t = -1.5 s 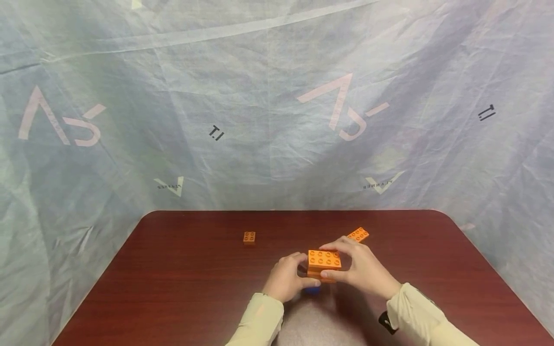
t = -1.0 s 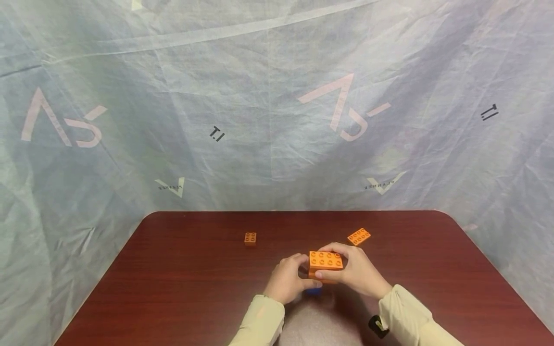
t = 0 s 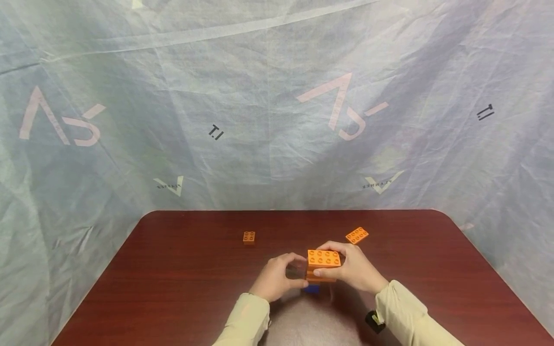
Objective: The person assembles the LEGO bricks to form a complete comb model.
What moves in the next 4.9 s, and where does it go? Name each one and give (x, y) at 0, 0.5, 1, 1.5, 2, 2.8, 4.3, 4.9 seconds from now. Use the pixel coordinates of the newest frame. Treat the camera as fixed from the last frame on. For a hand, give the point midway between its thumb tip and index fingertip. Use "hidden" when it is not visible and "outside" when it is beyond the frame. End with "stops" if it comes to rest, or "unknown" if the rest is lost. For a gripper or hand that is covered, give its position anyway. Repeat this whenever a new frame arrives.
small brown square LEGO brick: (248, 237) (248, 237) (248, 237) (248, 237) (249, 237) (251, 238) (309, 242) (317, 253)
left hand: (309, 274) (283, 255) (260, 237) (247, 236) (246, 239) (249, 240) (306, 243) (313, 255)

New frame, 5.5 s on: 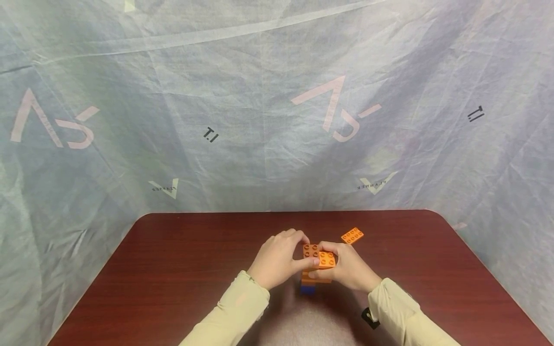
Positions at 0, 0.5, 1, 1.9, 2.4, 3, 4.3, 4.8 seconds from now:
right hand: (311, 269) (311, 269) (312, 270) (311, 268) (311, 267) (311, 268) (349, 260) (362, 248)

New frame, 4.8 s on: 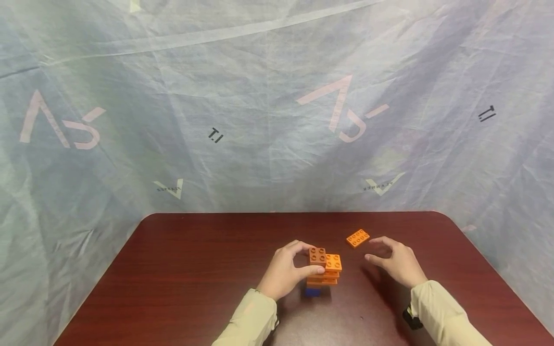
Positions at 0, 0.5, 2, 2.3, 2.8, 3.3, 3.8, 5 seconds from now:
flat orange 2x4 LEGO plate: (357, 237) (357, 237) (353, 237) (351, 239) (355, 238) (357, 237) (346, 235) (328, 251)
right hand: (368, 251) (373, 244) (358, 240) (355, 244) (360, 243) (360, 240) (350, 238) (328, 255)

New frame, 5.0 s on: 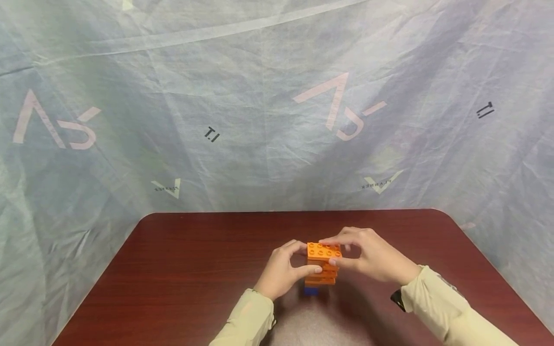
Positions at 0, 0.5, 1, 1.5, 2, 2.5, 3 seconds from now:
orange and brown LEGO stack with blue base: (320, 274) (321, 275) (320, 274) (320, 274) (320, 274) (319, 268) (316, 258)
small brown square LEGO brick: (314, 262) (314, 263) (314, 264) (315, 265) (314, 260) (314, 256) (312, 246)
flat orange 2x4 LEGO plate: (324, 251) (324, 251) (323, 252) (323, 252) (323, 252) (321, 245) (317, 235)
left hand: (319, 261) (320, 260) (319, 248) (319, 249) (321, 249) (317, 249) (314, 239)
right hand: (325, 254) (327, 255) (326, 255) (325, 255) (325, 252) (326, 247) (322, 237)

